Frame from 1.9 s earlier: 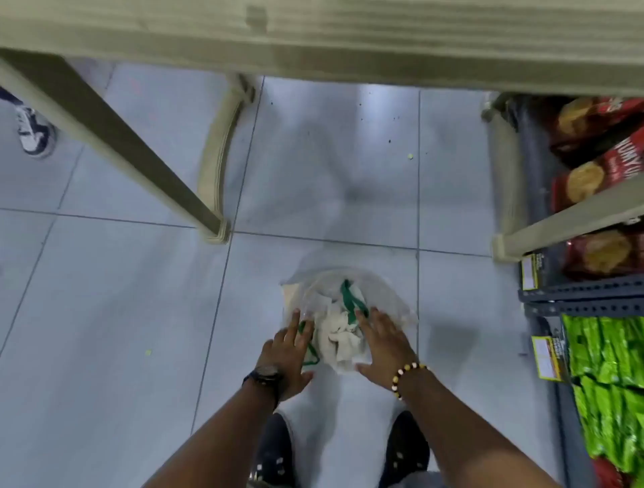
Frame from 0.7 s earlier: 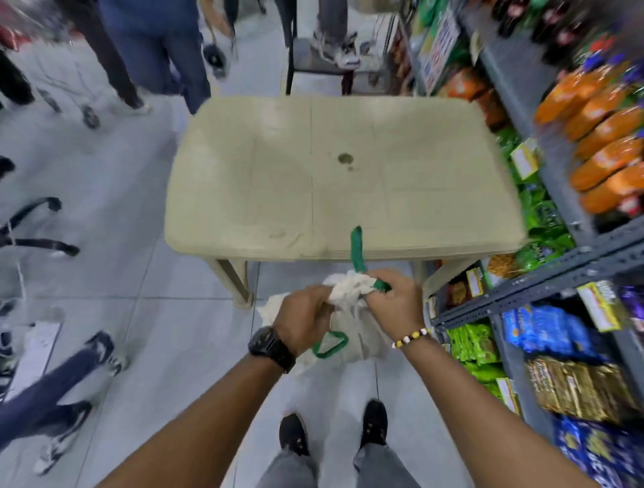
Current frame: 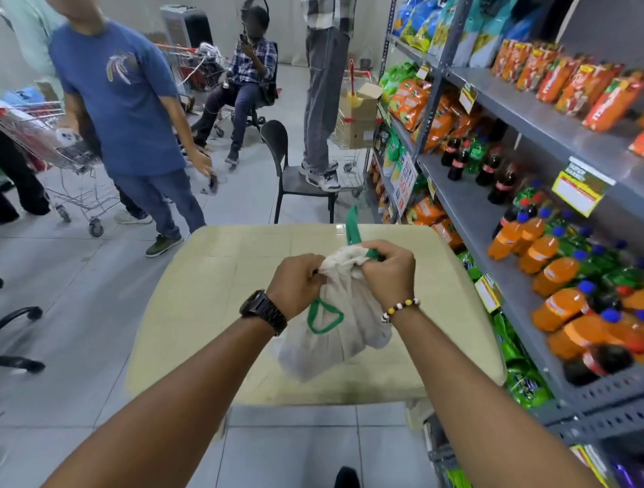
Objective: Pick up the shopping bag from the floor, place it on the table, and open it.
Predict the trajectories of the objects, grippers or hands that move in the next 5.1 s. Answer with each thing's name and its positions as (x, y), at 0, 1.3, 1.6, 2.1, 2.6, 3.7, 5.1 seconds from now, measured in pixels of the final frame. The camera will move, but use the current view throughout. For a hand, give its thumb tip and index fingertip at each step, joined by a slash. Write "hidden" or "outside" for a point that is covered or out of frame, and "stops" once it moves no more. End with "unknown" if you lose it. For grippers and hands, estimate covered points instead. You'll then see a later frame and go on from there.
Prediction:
white cloth bag with green handles: (334, 317) (317, 287) (319, 290) (321, 285) stops
left hand: (322, 275)/(320, 279) (310, 267)/(311, 261) (312, 265)/(314, 268) (301, 262)/(310, 257) (293, 266)/(298, 269) (276, 245)/(275, 243) (272, 257)/(272, 250)
right hand: (364, 262)/(356, 249) (328, 274)/(321, 268) (324, 268)/(321, 265) (344, 268)/(338, 268) (359, 277)/(355, 279) (351, 324)/(347, 326) (390, 301)/(392, 269)

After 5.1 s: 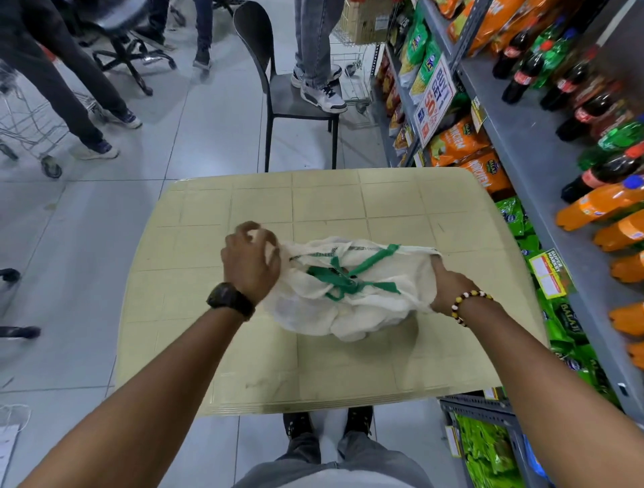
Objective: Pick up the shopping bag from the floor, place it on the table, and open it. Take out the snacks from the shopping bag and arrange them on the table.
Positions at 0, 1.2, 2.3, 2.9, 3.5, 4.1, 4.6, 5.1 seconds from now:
white cloth bag with green handles: (347, 288) (338, 300) (332, 288) (333, 302) (332, 299) stops
slim shiny purple biscuit pack: hidden hidden (294, 294) (294, 294) (294, 294) (294, 294) (294, 292) (260, 326)
left hand: (273, 253)/(272, 243) (267, 278)/(272, 273) (264, 279)/(259, 264) (252, 306)/(252, 264) (251, 304)/(252, 288) (292, 311)/(279, 285) (294, 309)/(284, 306) (248, 368)/(237, 362)
right hand: (431, 302)/(434, 255) (376, 294)/(370, 291) (406, 277)/(395, 255) (389, 277)/(395, 275) (382, 273)/(385, 258) (346, 386)/(337, 366) (345, 401)/(347, 365) (345, 405)/(347, 365)

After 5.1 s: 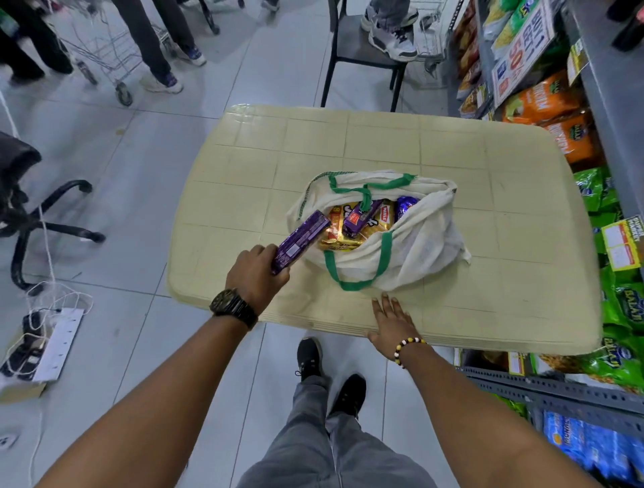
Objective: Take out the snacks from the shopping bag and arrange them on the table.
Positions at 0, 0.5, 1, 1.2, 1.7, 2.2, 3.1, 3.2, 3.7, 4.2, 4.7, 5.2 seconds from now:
slim shiny purple biscuit pack: (300, 240) (261, 244) (252, 231) (247, 244) stops
slim dark purple Hide & Seek pack: (361, 216) (361, 216) (361, 216) (361, 216) (361, 216) (361, 216) (360, 242) (361, 247) (389, 149) (361, 153) (365, 159) (365, 159)
left hand: (286, 268)/(276, 262) (251, 271)/(240, 267) (269, 263)/(257, 247) (312, 243)/(307, 228) (368, 234)/(353, 224) (305, 272)/(286, 242) (302, 270)/(285, 241) (301, 270)/(284, 241) (298, 252)/(287, 227) (296, 247)/(289, 224) (292, 256)/(278, 235) (339, 237)/(340, 218)
right hand: (369, 331)/(377, 298) (370, 314)/(381, 294) (363, 320)/(380, 299) (363, 321)/(380, 299) (363, 322)/(379, 299) (359, 233)/(367, 221) (353, 266)/(369, 245) (354, 274)/(373, 251) (386, 168)/(406, 149) (368, 165)/(370, 150) (368, 164)/(372, 147) (394, 222)/(389, 215)

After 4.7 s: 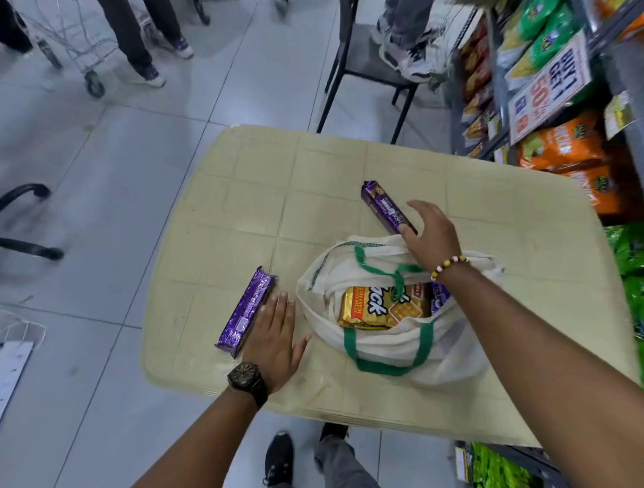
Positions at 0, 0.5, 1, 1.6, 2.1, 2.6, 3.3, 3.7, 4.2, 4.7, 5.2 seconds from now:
white cloth bag with green handles: (394, 310) (407, 307) (409, 310) (404, 294) (399, 296) (399, 303) (425, 311) (432, 302) (446, 315) (425, 304) (425, 304)
blue Hide & Seek creme sandwich pack: (439, 297) (439, 297) (439, 297) (439, 297) (439, 297) (439, 297) (439, 297) (439, 297) (439, 297) (458, 321) (394, 283)
left hand: (305, 334)/(287, 302) (373, 328)/(370, 296) (361, 244)/(367, 237) (362, 229)/(357, 222) (342, 235)/(350, 231) (346, 278)/(343, 250) (432, 354)/(437, 339) (452, 367)/(451, 358) (477, 274)/(461, 247) (471, 306)/(464, 299) (376, 275)/(374, 250)
right hand: (404, 227)/(408, 205) (441, 312)/(433, 300) (450, 269)/(448, 259) (433, 246)/(437, 216) (419, 232)/(425, 232) (426, 295)/(458, 242) (470, 376)/(480, 316) (501, 329)/(490, 294) (498, 350)/(502, 348) (467, 332)/(463, 330) (385, 334)/(391, 298)

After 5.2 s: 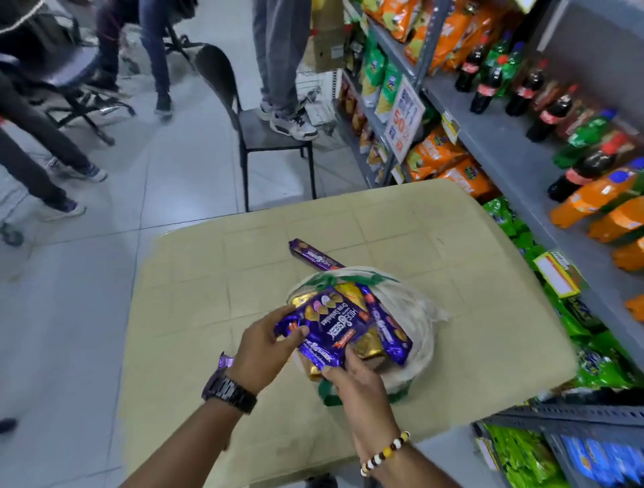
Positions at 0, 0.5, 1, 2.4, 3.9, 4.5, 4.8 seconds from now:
blue Hide & Seek creme sandwich pack: (327, 326) (208, 301) (202, 307) stops
gold Krack Jack biscuit pack: (360, 337) (360, 337) (360, 337) (344, 325) (513, 337) (513, 346) (512, 349)
left hand: (305, 328)/(299, 308) (195, 322)/(188, 310) (226, 327)/(208, 315) (325, 304)/(318, 292) (506, 359)/(491, 332) (482, 344)/(464, 321) (403, 321)/(386, 307)
right hand: (321, 375)/(319, 343) (210, 320)/(205, 305) (291, 330)/(283, 319) (375, 323)/(371, 309) (544, 363)/(545, 352) (511, 333)/(514, 316) (427, 330)/(424, 305)

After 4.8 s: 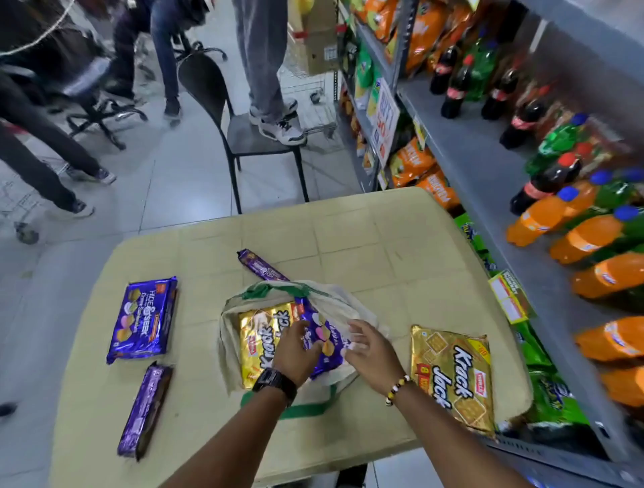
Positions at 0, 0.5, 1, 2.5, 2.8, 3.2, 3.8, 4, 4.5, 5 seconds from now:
blue Hide & Seek creme sandwich pack: (322, 337) (325, 336) (311, 344) (243, 385) (277, 335) (367, 274) (405, 277) stops
gold Krack Jack biscuit pack: (266, 342) (266, 342) (266, 342) (266, 342) (266, 342) (266, 342) (266, 342) (266, 342) (269, 348) (252, 355)
left hand: (321, 343)/(310, 325) (327, 334)/(310, 328) (307, 345)/(291, 339) (212, 410)/(216, 386) (250, 355)/(248, 328) (354, 284)/(347, 269) (365, 300)/(359, 287) (295, 313)/(294, 301) (249, 365)/(242, 348) (230, 377)/(224, 370)
right hand: (344, 353)/(347, 326) (332, 343)/(337, 326) (332, 346)/(336, 328) (239, 424)/(265, 386) (278, 372)/(297, 335) (380, 296)/(383, 277) (412, 290)/(415, 273) (358, 311)/(355, 294) (287, 365)/(296, 347) (273, 375)/(285, 356)

